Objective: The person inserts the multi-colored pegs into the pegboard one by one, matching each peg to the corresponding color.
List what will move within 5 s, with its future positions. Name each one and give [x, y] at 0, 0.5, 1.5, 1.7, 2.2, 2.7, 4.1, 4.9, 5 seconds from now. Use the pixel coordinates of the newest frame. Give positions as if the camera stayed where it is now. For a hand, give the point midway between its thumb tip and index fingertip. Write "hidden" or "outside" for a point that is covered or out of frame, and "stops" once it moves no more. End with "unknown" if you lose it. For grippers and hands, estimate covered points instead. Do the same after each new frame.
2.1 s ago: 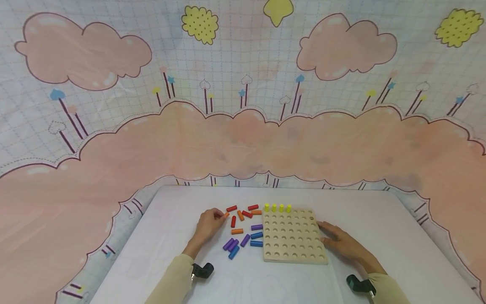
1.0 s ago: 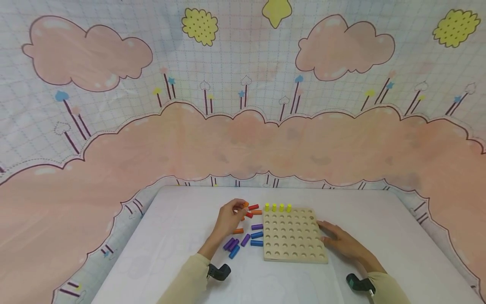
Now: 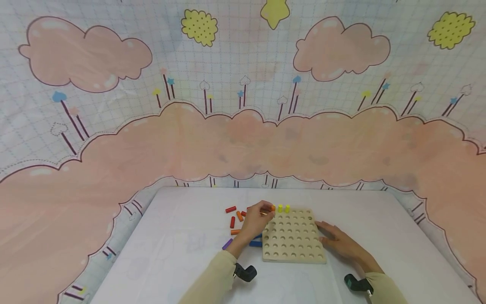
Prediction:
orange peg: [273, 208] [281, 208] [287, 210] [288, 210] [288, 211] stops
left hand: [269, 209] [278, 209] [283, 211] [283, 212] [284, 212] [284, 212] [255, 209] [234, 226] [234, 227]

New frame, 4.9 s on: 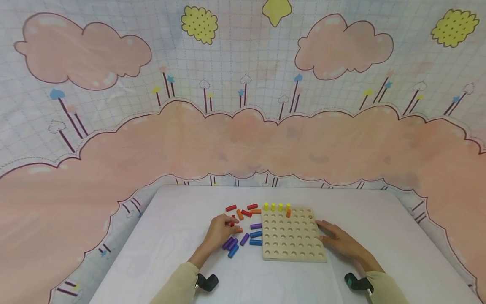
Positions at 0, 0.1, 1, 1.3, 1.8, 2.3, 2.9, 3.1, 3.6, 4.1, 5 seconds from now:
orange peg: [238, 230] [239, 230] [237, 226] [236, 221] [240, 217] [250, 207] [266, 206] [270, 206] [278, 209] [280, 215] [280, 213]
left hand: [235, 225] [235, 226] [233, 226] [232, 220] [236, 215] [247, 209] [263, 207] [267, 208] [274, 210] stops

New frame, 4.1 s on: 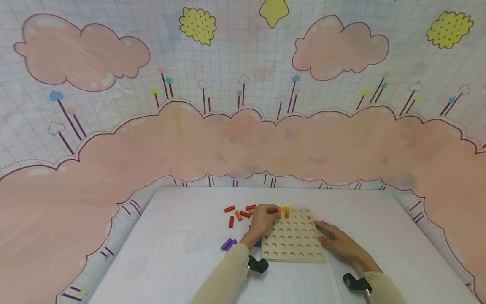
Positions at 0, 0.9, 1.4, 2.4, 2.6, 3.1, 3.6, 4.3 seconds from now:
left hand: [275, 211] [275, 210] [271, 208] [246, 205] [240, 205] [233, 207] [232, 211] [235, 213]

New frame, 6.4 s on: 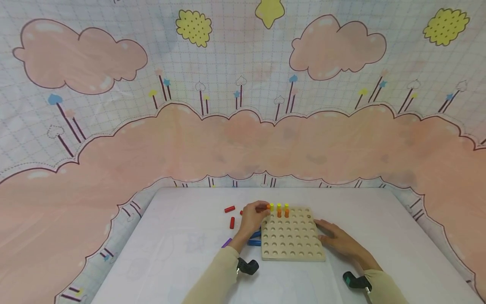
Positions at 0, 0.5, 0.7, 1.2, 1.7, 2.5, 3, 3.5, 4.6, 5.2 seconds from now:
left hand: [265, 207] [267, 210] [268, 211] [268, 211] [261, 207] [243, 203] [246, 210] [246, 212] [244, 207] [241, 202]

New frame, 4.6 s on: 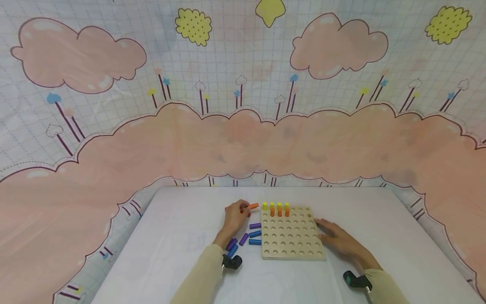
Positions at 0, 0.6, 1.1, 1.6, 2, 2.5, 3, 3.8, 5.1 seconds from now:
orange peg: [254, 206] [251, 204] [251, 206] [257, 205] [262, 207] [264, 209] [264, 211] stops
left hand: [245, 207] [242, 202] [246, 202] [253, 205] [258, 208] [260, 210] [260, 210] [261, 211] [233, 207]

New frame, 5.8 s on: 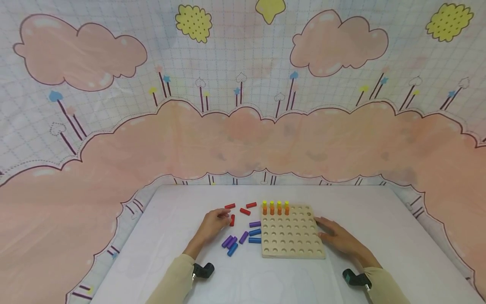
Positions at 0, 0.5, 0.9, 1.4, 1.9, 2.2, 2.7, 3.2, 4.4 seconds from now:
red peg: [232, 220] [232, 220] [231, 219] [231, 216] [241, 211] [251, 210] [266, 209] [276, 211] [287, 213]
left hand: [226, 216] [228, 218] [227, 218] [228, 215] [239, 211] [248, 211] [263, 210] [272, 211] [284, 213]

